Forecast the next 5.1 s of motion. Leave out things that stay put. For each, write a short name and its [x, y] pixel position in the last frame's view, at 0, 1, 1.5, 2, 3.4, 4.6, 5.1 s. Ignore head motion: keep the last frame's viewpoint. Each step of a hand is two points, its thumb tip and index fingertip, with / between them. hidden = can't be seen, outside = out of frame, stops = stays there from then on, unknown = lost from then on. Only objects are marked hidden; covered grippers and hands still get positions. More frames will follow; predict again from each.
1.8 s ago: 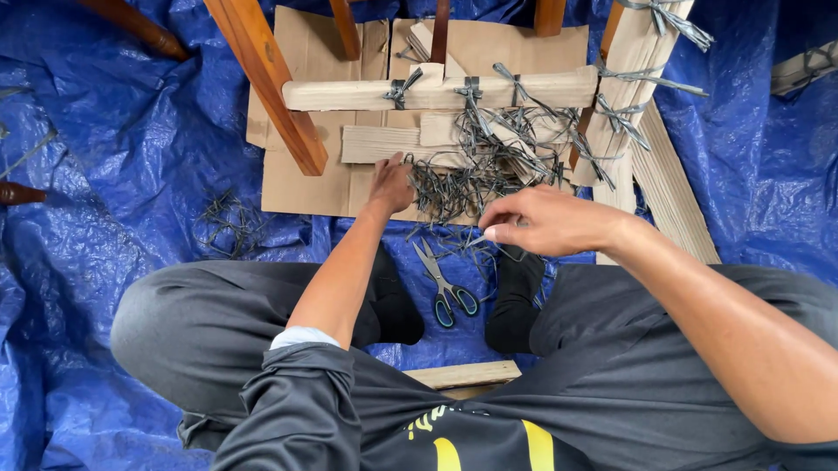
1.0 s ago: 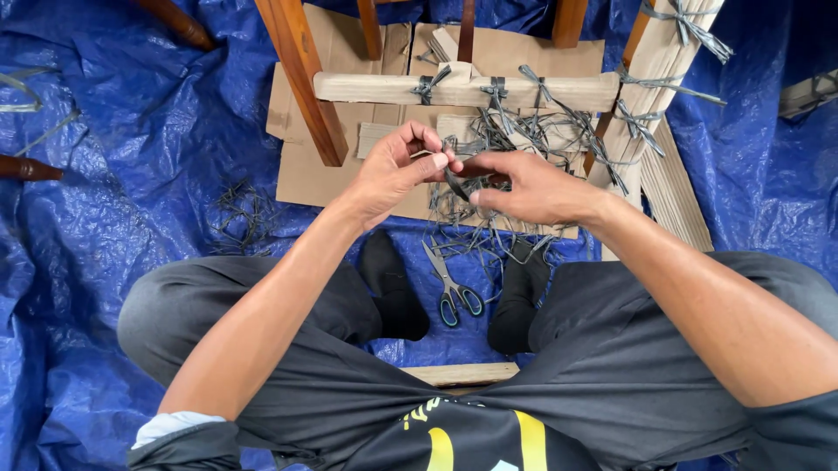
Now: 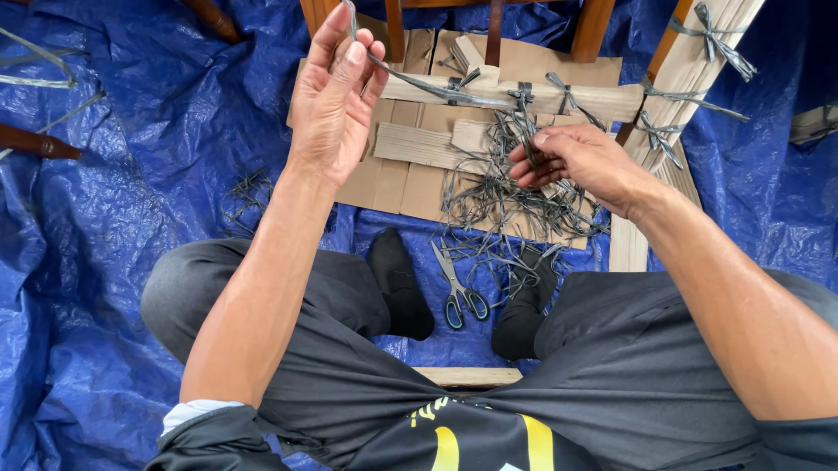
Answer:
grey plastic raffia string: [439, 90] [409, 71] [481, 27] hidden [422, 110] [405, 80] [406, 87]
left hand: [356, 53]/[347, 10] [363, 39]/outside [314, 102]/[322, 91] [432, 125]/[424, 107] [417, 74]/[412, 75] [414, 84]/[393, 91] [410, 92]/[391, 85]
right hand: [539, 136]/[517, 160] [450, 94]/[447, 109] [508, 23]/[509, 39] [439, 95]/[447, 92] [417, 142]/[410, 151] [453, 84]/[454, 77] [415, 88]/[417, 85]

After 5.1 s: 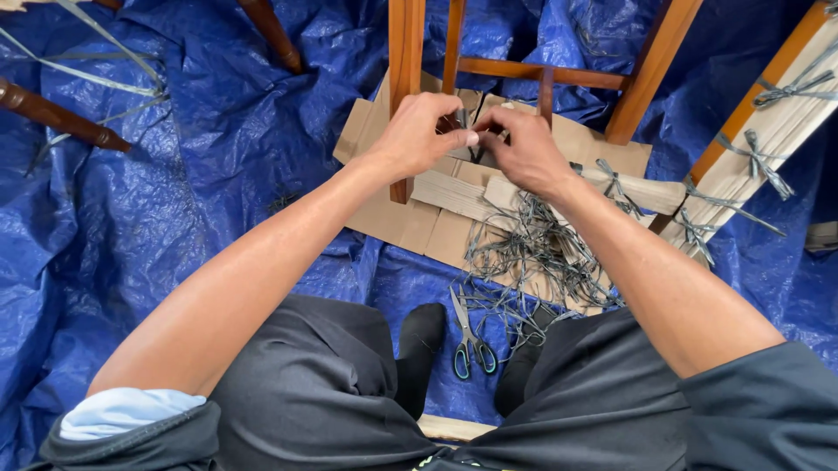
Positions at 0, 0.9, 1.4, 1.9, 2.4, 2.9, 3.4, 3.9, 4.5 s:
grey plastic raffia string: [469, 133] [469, 142] [477, 152] [484, 150] [476, 139] [472, 145] [472, 146] [469, 140] [464, 132]
left hand: [474, 140]/[455, 130] [459, 150]/[466, 124] [467, 156]/[466, 133] [472, 148]/[468, 145] [454, 166]/[455, 166] [456, 168]/[455, 166] [449, 169]/[452, 168] [466, 151]/[467, 144] [460, 132]/[451, 125]
right hand: [476, 135]/[477, 133] [475, 137]/[477, 152] [475, 153]/[474, 145] [479, 148]/[485, 138] [487, 123]/[496, 120] [478, 136]/[487, 137] [480, 132]/[491, 133] [477, 136]/[479, 131] [470, 139]/[468, 137]

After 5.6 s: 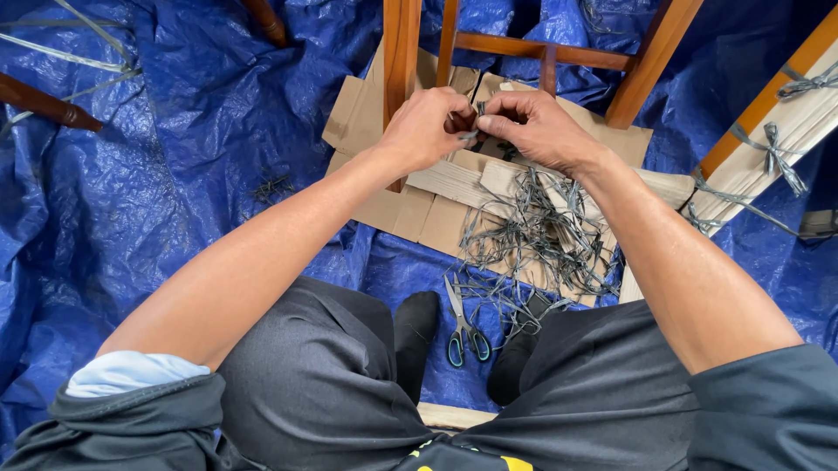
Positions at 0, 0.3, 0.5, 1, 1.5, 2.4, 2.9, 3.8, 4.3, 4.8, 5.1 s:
grey plastic raffia string: [473, 127] [474, 129] [476, 131] [476, 134] [475, 129] [481, 130] [482, 126] [483, 144] [489, 150] stops
grey plastic raffia string: hidden hidden hidden hidden hidden hidden hidden hidden hidden [509, 286] [541, 216]
right hand: [480, 126]/[484, 131] [481, 133]/[487, 130] [482, 135]/[489, 128] [482, 136]/[490, 119] [487, 131]/[492, 118] [497, 116]/[504, 111] [503, 114]/[508, 107] [526, 213]/[523, 200] [518, 314]/[524, 315] [524, 296]/[515, 286] [551, 250]/[543, 221]

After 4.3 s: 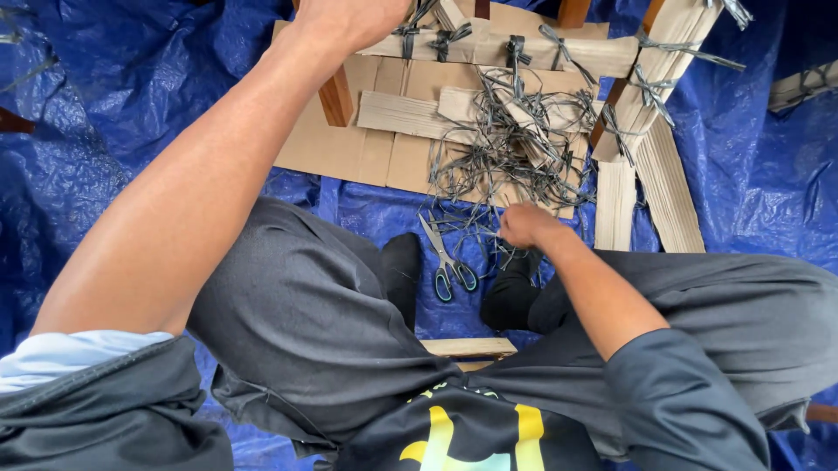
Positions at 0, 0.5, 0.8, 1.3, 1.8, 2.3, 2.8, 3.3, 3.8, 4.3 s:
grey plastic raffia string: hidden [485, 200] [493, 104] [502, 65] outside outside outside outside [246, 70] [209, 159]
right hand: [501, 229]/[508, 229] [501, 206]/[491, 199] [509, 137]/[496, 110] [531, 61]/[528, 65] [590, 45]/[585, 75] [650, 21]/[632, 55] outside/[648, 20] outside/[688, 6] [512, 104]/[513, 109] [475, 117]/[480, 116]

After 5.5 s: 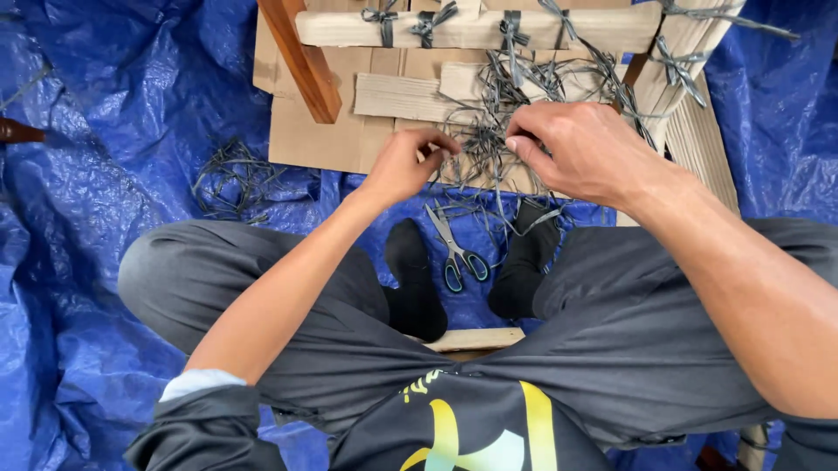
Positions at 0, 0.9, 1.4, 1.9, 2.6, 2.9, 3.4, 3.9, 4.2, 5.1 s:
thin grey raffia scrap: [456, 152] [287, 167] hidden hidden hidden hidden hidden hidden hidden hidden
short grey plastic raffia string: hidden hidden hidden hidden [417, 127] [426, 107] [422, 122] [403, 127] [331, 119] hidden
left hand: [442, 157]/[454, 152] [257, 163]/[259, 160] [252, 172]/[225, 176] [425, 214]/[424, 201] [357, 128]/[361, 115] [341, 120]/[346, 116] [350, 135]/[348, 146] [421, 167]/[414, 161] [348, 153]/[349, 152] [399, 192]/[396, 183]
right hand: [514, 144]/[517, 135] [484, 175]/[486, 161] [491, 173]/[492, 161] [501, 172]/[504, 161] [487, 153]/[485, 167] [516, 94]/[516, 131] [502, 122]/[489, 130] [448, 150]/[448, 160] [425, 156]/[416, 149] [479, 146]/[471, 143]

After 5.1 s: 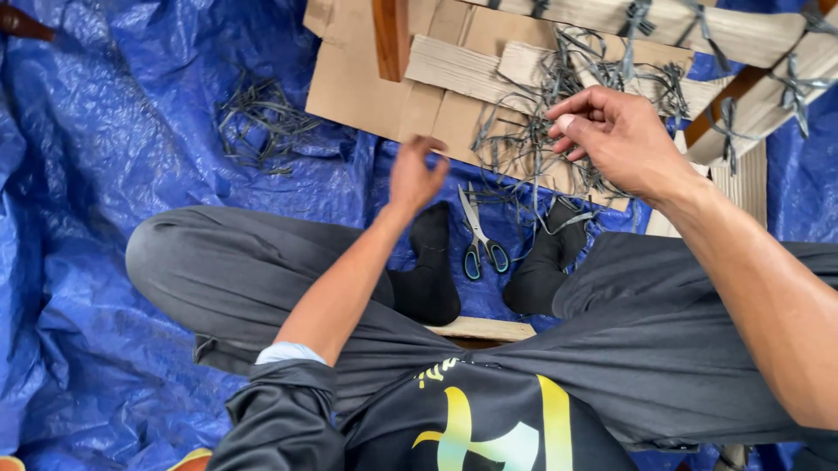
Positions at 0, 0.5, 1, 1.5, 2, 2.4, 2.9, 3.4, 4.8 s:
long grey plastic raffia string: hidden [480, 128] [506, 96] [476, 68] [462, 66] [461, 59] [546, 87] [555, 67] outside
left hand: [441, 160]/[440, 149] [469, 155]/[468, 144] [497, 112]/[507, 96] [389, 61]/[393, 53] [345, 50]/[351, 42] [339, 47]/[347, 39] [477, 101]/[491, 93] [482, 110]/[528, 136] [295, 99]/[308, 97]
right hand: [565, 123]/[552, 118] [579, 124]/[562, 120] [549, 159]/[528, 102] [602, 67]/[597, 105] [630, 47]/[624, 93] [630, 50]/[612, 91] [605, 66]/[599, 105] [605, 61]/[597, 101] outside/[614, 23]

